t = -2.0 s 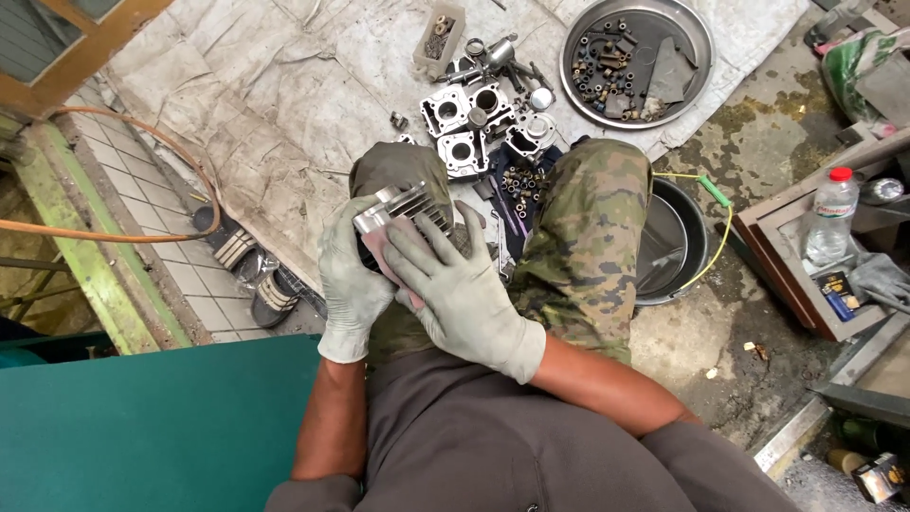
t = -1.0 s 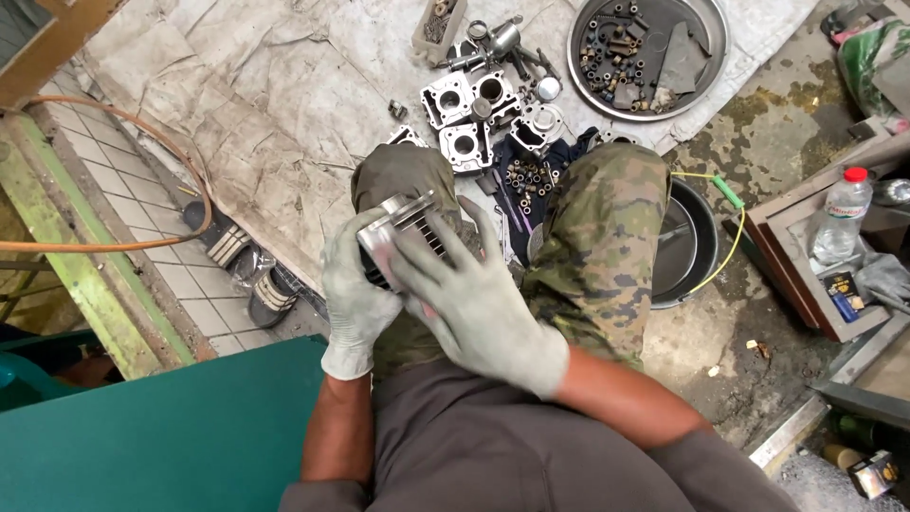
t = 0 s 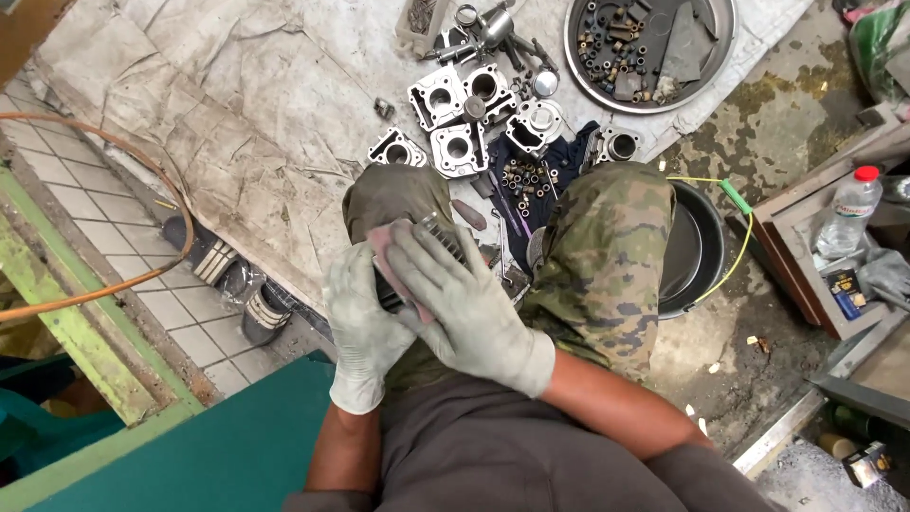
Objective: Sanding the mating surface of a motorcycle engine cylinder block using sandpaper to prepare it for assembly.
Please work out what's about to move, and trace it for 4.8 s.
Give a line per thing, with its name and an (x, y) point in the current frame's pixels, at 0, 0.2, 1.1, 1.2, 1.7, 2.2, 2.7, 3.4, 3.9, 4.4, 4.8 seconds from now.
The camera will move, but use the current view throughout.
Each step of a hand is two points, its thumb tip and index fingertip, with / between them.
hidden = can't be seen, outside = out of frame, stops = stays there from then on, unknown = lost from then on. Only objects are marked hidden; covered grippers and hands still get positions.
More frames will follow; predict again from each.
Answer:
finned metal engine cylinder block: (412, 260) (403, 260) (397, 267) (397, 268) (392, 269) (396, 272) (396, 271) (384, 272) (381, 276) (383, 254) (399, 262)
reddish sandpaper piece: (395, 259) (398, 291) (399, 294) (381, 261) (393, 296) (425, 273) (379, 250) (430, 287) (401, 275) (453, 262) (451, 239)
left hand: (436, 302)/(368, 247) (393, 276)/(373, 240) (402, 284)/(374, 245) (402, 288)/(362, 244) (406, 291)/(362, 248) (431, 301)/(366, 245) (409, 291)/(359, 245) (420, 302)/(351, 248) (418, 300)/(351, 258) (432, 273)/(345, 250) (442, 323)/(363, 281)
right hand: (399, 312)/(382, 248) (420, 339)/(388, 293) (412, 331)/(379, 277) (400, 302)/(366, 253) (409, 328)/(379, 290) (447, 290)/(413, 262) (398, 297)/(374, 257) (466, 327)/(443, 282) (418, 329)/(387, 282) (457, 254)/(439, 219) (446, 241)/(435, 209)

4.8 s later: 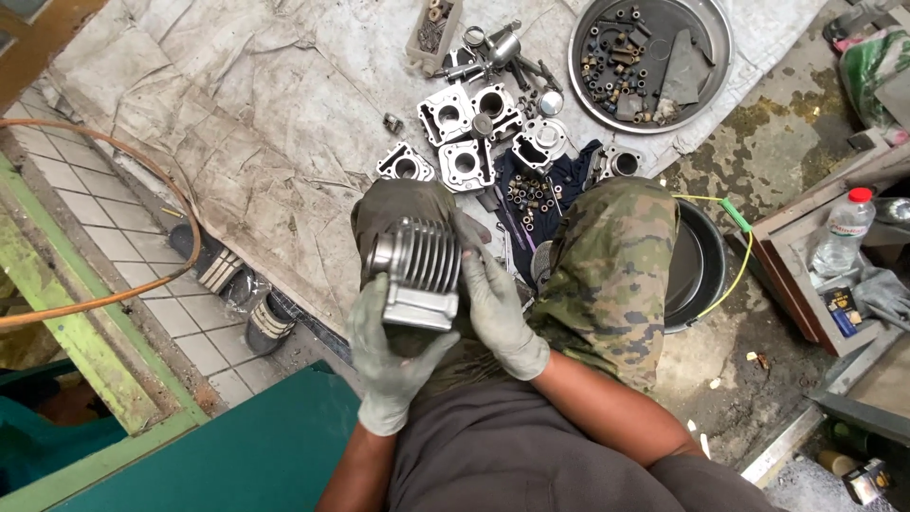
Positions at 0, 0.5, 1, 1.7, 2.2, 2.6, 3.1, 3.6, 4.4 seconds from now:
finned metal engine cylinder block: (417, 270) (421, 267) (419, 289) (418, 279) (392, 268) (405, 253) (385, 259) (381, 257) (375, 260)
reddish sandpaper piece: (468, 249) (452, 219) (435, 239) (428, 268) (407, 278) (442, 261) (409, 245) (408, 238) (403, 237)
left hand: (457, 331)/(381, 288) (453, 321)/(379, 228) (464, 362)/(360, 244) (450, 318)/(389, 241) (439, 330)/(343, 239) (422, 254)/(364, 209) (393, 255)/(352, 216) (395, 257)/(350, 217) (385, 255)/(347, 218)
right hand: (464, 250)/(452, 219) (448, 226)/(433, 203) (433, 248)/(416, 224) (436, 319)/(416, 274) (422, 335)/(394, 287) (446, 309)/(433, 266) (398, 266)/(389, 202) (404, 248)/(392, 206) (398, 296)/(392, 227)

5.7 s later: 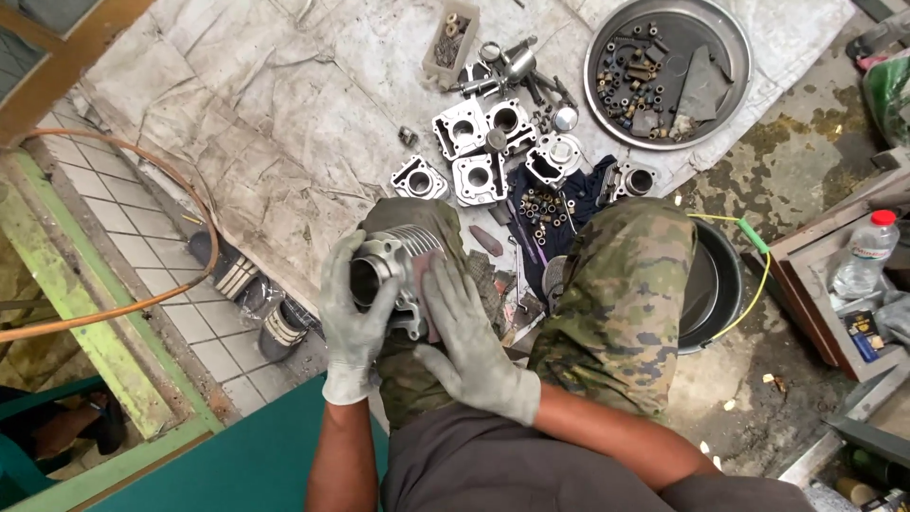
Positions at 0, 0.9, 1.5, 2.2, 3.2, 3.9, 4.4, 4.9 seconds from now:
reddish sandpaper piece: (429, 284) (431, 292) (440, 271) (433, 286) (434, 278) (429, 292) (413, 263) (417, 249)
right hand: (412, 352)/(424, 275) (413, 373)/(429, 291) (424, 308)/(435, 242) (408, 367)/(427, 279) (410, 350)/(423, 267) (416, 347)/(429, 274) (394, 319)/(410, 242) (403, 300)/(414, 227)

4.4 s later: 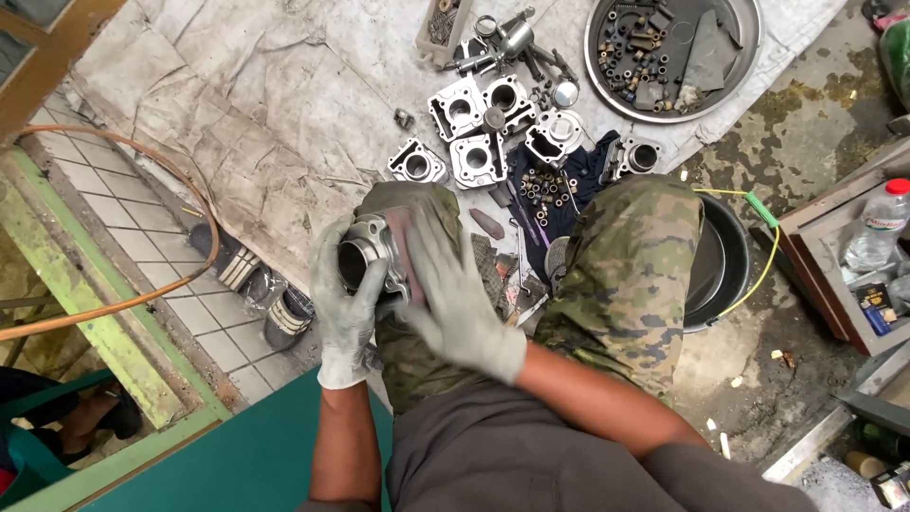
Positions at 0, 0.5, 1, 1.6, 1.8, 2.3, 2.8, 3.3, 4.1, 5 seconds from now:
reddish sandpaper piece: (407, 249) (410, 234) (397, 223) (427, 262) (423, 253) (451, 261) (463, 290) (428, 245) (415, 280) (429, 273)
right hand: (390, 306)/(403, 228) (398, 287)/(407, 212) (394, 275)/(398, 210) (407, 332)/(424, 253) (395, 309)/(406, 234) (438, 280)/(432, 233) (478, 293)/(469, 264) (432, 289)/(424, 246) (409, 350)/(409, 276) (415, 361)/(422, 270)

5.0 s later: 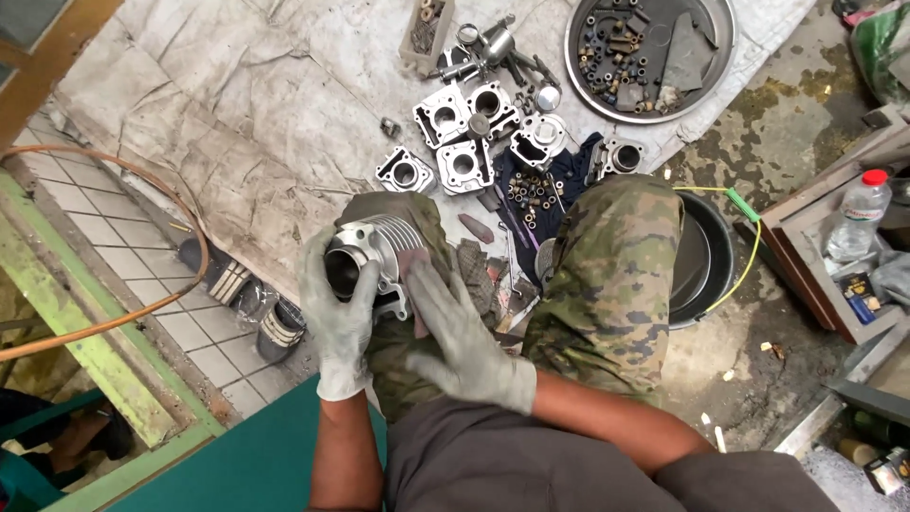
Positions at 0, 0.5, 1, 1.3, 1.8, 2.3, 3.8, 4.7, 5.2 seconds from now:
finned metal engine cylinder block: (374, 265) (373, 263) (369, 266) (370, 271) (370, 267) (372, 268) (374, 290) (372, 302) (394, 306)
reddish sandpaper piece: (415, 280) (414, 273) (405, 260) (406, 261) (407, 276) (415, 269) (412, 269) (384, 254) (383, 248)
left hand: (379, 260)/(331, 231) (380, 261)/(332, 233) (379, 263)/(332, 231) (382, 266)/(335, 236) (378, 264)/(333, 234) (385, 262)/(338, 230) (390, 297)/(333, 268) (405, 322)/(364, 270) (426, 342)/(359, 262)
right hand: (404, 368)/(408, 278) (408, 347)/(404, 268) (395, 332)/(391, 251) (403, 345)/(402, 261) (403, 373)/(402, 283) (410, 356)/(407, 275) (422, 328)/(408, 271) (388, 282)/(358, 248) (411, 284)/(395, 256)

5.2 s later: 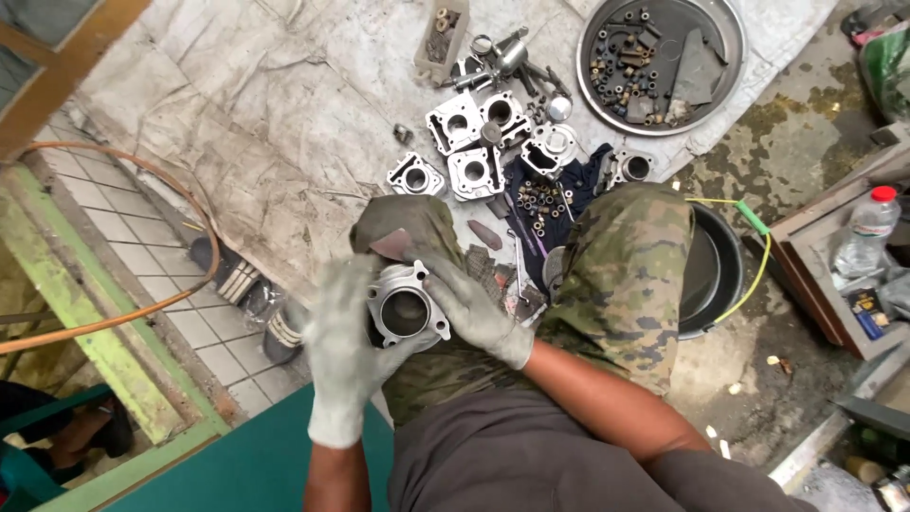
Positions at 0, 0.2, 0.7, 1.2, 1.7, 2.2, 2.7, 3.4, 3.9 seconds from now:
finned metal engine cylinder block: (407, 304) (387, 311) (386, 315) (387, 314) (398, 317) (393, 319) (397, 314) (392, 321) (402, 324)
reddish sandpaper piece: (397, 247) (423, 274) (413, 279) (428, 299) (435, 291) (412, 281) (430, 279) (432, 290) (419, 282)
left hand: (437, 341)/(375, 259) (425, 342)/(320, 300) (422, 340)/(332, 280) (413, 349)/(339, 273) (430, 351)/(355, 271) (419, 350)/(348, 270) (427, 352)/(342, 267) (376, 312)/(364, 288) (393, 331)/(339, 276)
right hand: (424, 284)/(408, 256) (442, 304)/(412, 253) (439, 322)/(415, 283) (453, 349)/(428, 304) (446, 339)/(427, 290) (439, 315)/(408, 286) (431, 324)/(428, 275) (424, 347)/(430, 286) (436, 324)/(424, 286)

